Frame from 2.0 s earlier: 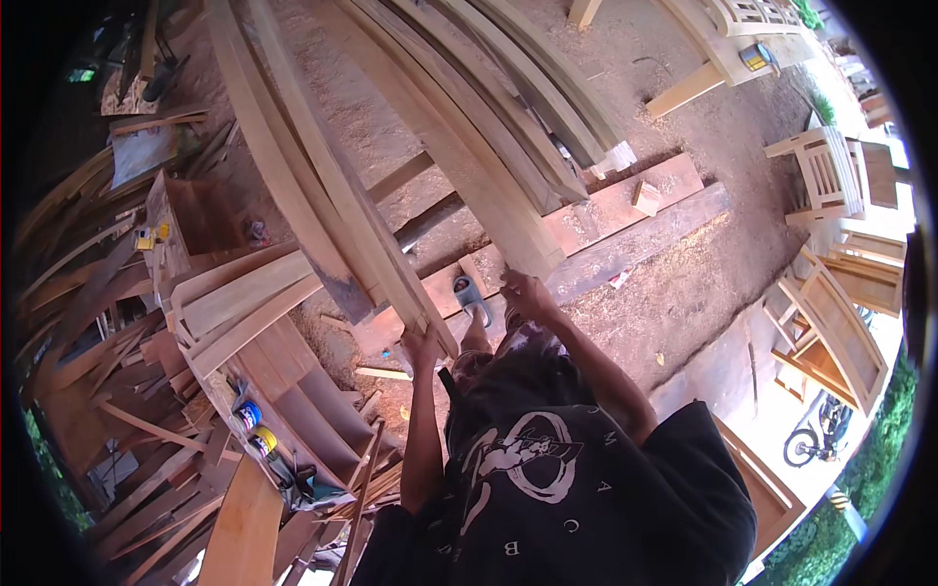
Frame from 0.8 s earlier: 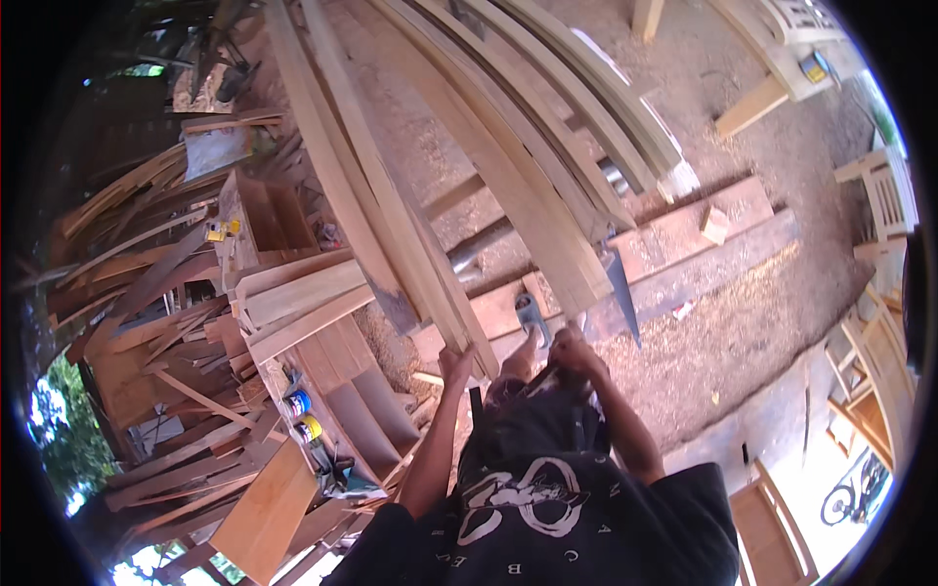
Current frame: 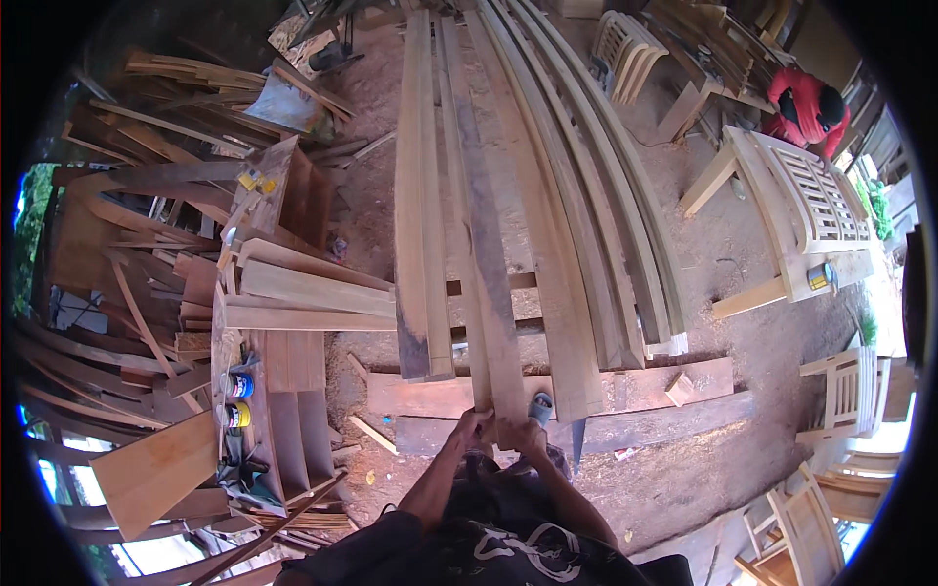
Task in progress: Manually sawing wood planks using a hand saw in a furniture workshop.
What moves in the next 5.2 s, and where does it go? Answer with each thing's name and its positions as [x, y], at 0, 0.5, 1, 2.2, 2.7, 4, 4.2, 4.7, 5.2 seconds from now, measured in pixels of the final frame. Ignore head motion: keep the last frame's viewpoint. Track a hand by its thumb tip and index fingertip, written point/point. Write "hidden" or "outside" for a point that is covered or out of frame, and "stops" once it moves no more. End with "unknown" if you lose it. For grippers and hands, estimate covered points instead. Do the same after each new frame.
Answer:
long narrow wooden plank: [484, 242] [470, 241] [479, 284] [458, 273] [448, 297] [520, 349] stops
hand saw with wooden handle: [577, 434] [577, 434] [577, 434] [577, 434] [577, 434] [559, 387] [575, 416] [607, 419] [630, 467]
right hand: [505, 423]/[522, 427] [514, 436]/[530, 433] [497, 438]/[517, 432] [464, 437]/[484, 427] [456, 452]/[478, 443] [569, 469]/[564, 471] [569, 476]/[568, 475] [608, 460]/[607, 460] [622, 489]/[622, 489]

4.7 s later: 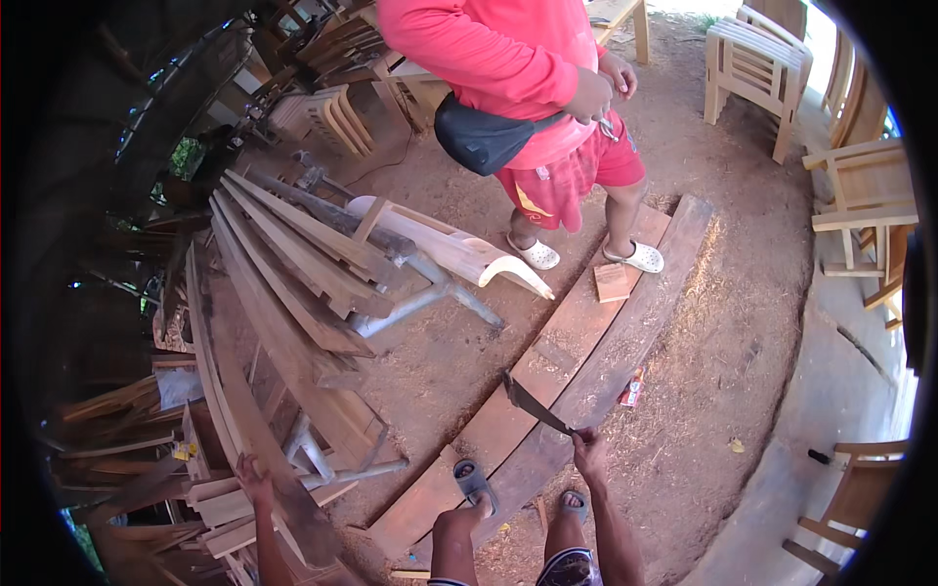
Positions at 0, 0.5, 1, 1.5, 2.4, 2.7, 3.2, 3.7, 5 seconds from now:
hand saw with wooden handle: [531, 403] [571, 429] [549, 412] [558, 420] [564, 421] [562, 419] [561, 419] [561, 419] [576, 430]
left hand: [272, 474]/[257, 456] [276, 478]/[263, 463] [237, 483]/[222, 468] [258, 503]/[238, 493] [265, 500]/[244, 491] [257, 494]/[237, 486] [244, 487]/[223, 477] [507, 462]/[515, 488] [301, 480]/[285, 471]
right hand: [579, 438]/[580, 438] [596, 462]/[598, 461] [576, 491]/[587, 489] [590, 509]/[595, 504] [596, 504]/[598, 491] [594, 499]/[594, 487] [594, 498]/[593, 487] [594, 496]/[593, 485] [595, 453]/[603, 456]

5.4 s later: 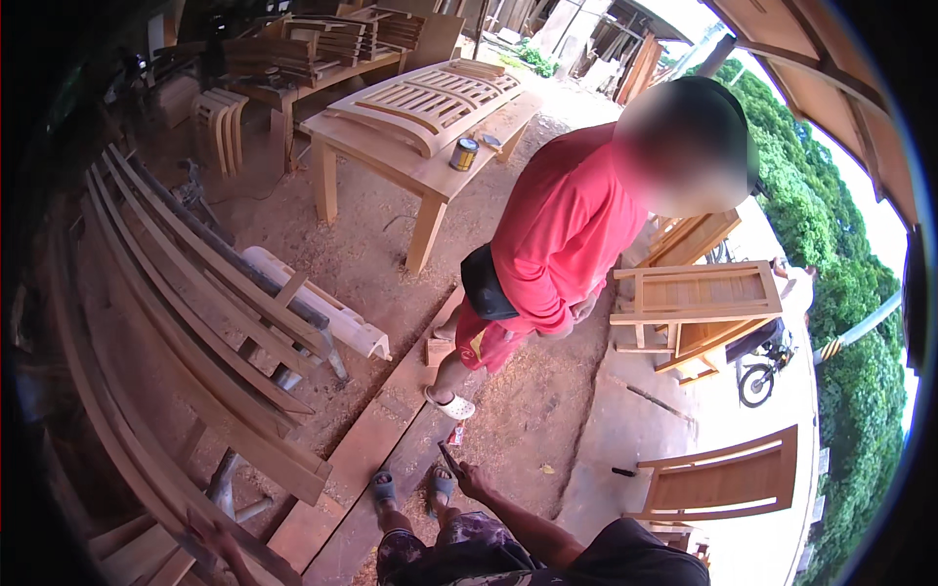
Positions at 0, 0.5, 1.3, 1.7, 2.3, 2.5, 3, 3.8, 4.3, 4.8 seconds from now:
long narrow wooden plank: [125, 425] [125, 425] [125, 425] [125, 425] [125, 425] [125, 425] [153, 453] [159, 437] [176, 443] [182, 450]
hand saw with wooden handle: [448, 459] [436, 482] [456, 566] [333, 581] [196, 579] [193, 565] [331, 538] outside outside outside
left hand: [212, 516]/[187, 510] [323, 519]/[311, 512] [449, 584]/[445, 578] outside outside outside [226, 543]/[220, 526] [239, 543]/[240, 523] [236, 535]/[236, 512] [241, 539]/[247, 518]
right hand: [453, 470]/[457, 471] [445, 494]/[446, 492] outside outside/[407, 581] outside outside outside outside outside outside

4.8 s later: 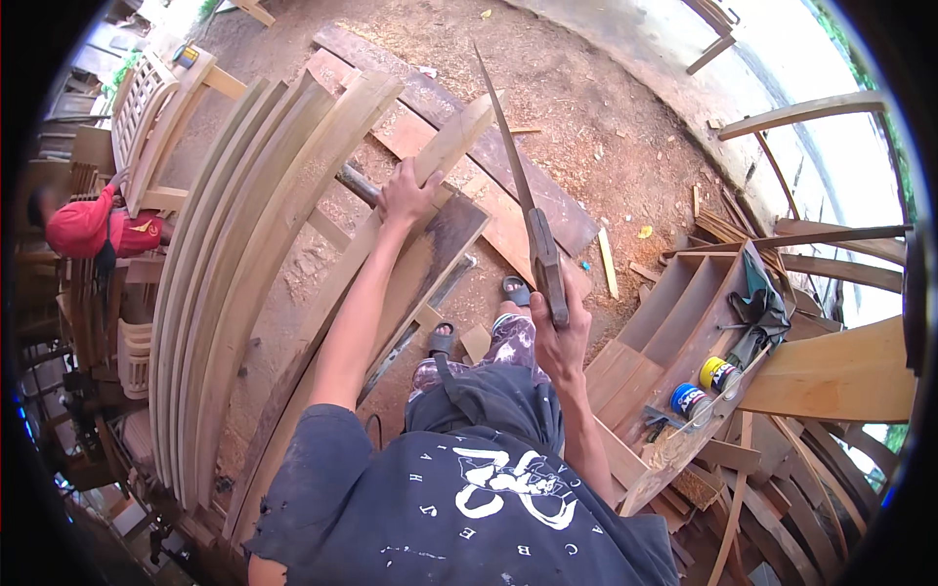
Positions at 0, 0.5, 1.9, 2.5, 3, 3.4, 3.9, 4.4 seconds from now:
long narrow wooden plank: [349, 267] [345, 263] [332, 293] [305, 345] [305, 345] [305, 345] [304, 341] [332, 283]
hand saw with wooden handle: [523, 190] [482, 201] [503, 209] [583, 284] [587, 308] [583, 307] [509, 244] [513, 242]
wide plank with dark-stained end: [384, 315] [384, 315] [384, 315] [323, 387] [322, 379] [330, 401] [318, 374] [318, 374]
left hand: [439, 171]/[413, 160] [445, 125]/[431, 127] [459, 169]/[439, 140] [495, 217]/[496, 205] [482, 239]/[483, 228] [493, 236]/[491, 221] [414, 226]/[398, 199] [441, 171]/[413, 158]
right hand: [532, 297]/[558, 261] [494, 312]/[517, 277] [526, 324]/[544, 290] [576, 362]/[574, 360] [581, 395]/[579, 393] [583, 358]/[575, 373] [540, 329]/[542, 319] [518, 339]/[543, 310]

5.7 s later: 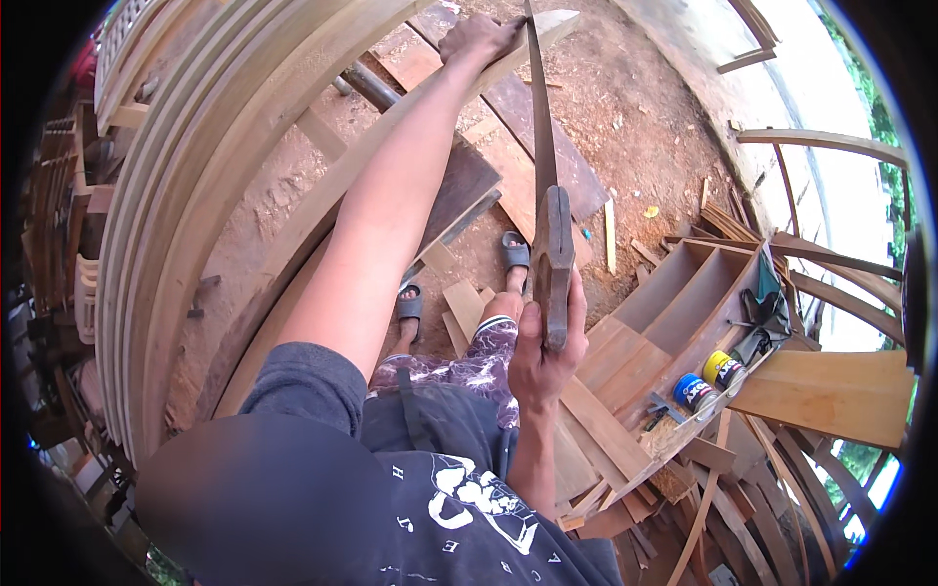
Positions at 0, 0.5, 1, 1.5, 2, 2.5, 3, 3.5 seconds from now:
long narrow wooden plank: [315, 212] [316, 216] [314, 219] [314, 222] [315, 220] [316, 222] [318, 218] [343, 187]
hand saw with wooden handle: [547, 168] [547, 153] [542, 157] [548, 160] [545, 160] [543, 134] [554, 109] [564, 140]
left hand: [530, 22]/[494, 33] [530, 15]/[485, 27] [535, 20]/[492, 35] [535, 25]/[501, 41] [535, 25]/[498, 40] [535, 27]/[500, 44] [523, 58]/[496, 30] [501, 79]/[478, 50]
right hand: [533, 305]/[579, 265] [533, 291]/[577, 250] [533, 296]/[567, 255] [535, 297]/[570, 257] [536, 298]/[570, 258] [544, 267]/[582, 225] [556, 231]/[590, 197] [573, 264]/[577, 243]

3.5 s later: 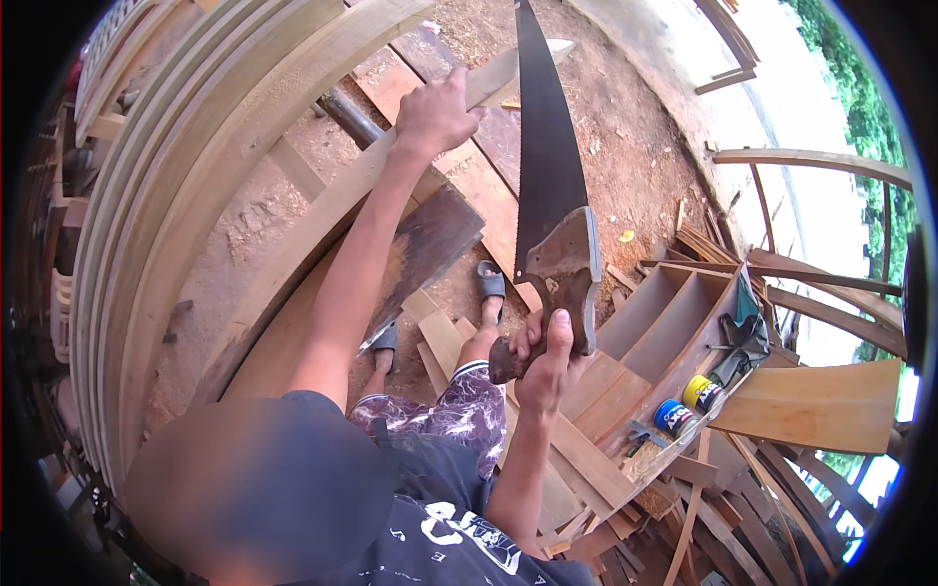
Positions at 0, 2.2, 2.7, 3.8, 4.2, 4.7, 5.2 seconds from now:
hand saw with wooden handle: [551, 183] [535, 211] [531, 203] [526, 156] [525, 197] [525, 216] [529, 211]
left hand: [483, 110]/[460, 78] [448, 136]/[421, 114] stops
right hand: [559, 316]/[562, 291] [515, 332]/[554, 289] [515, 341]/[547, 301] [512, 288]/[558, 247] [510, 326]/[548, 285] [510, 334]/[553, 295] [512, 332]/[546, 293]

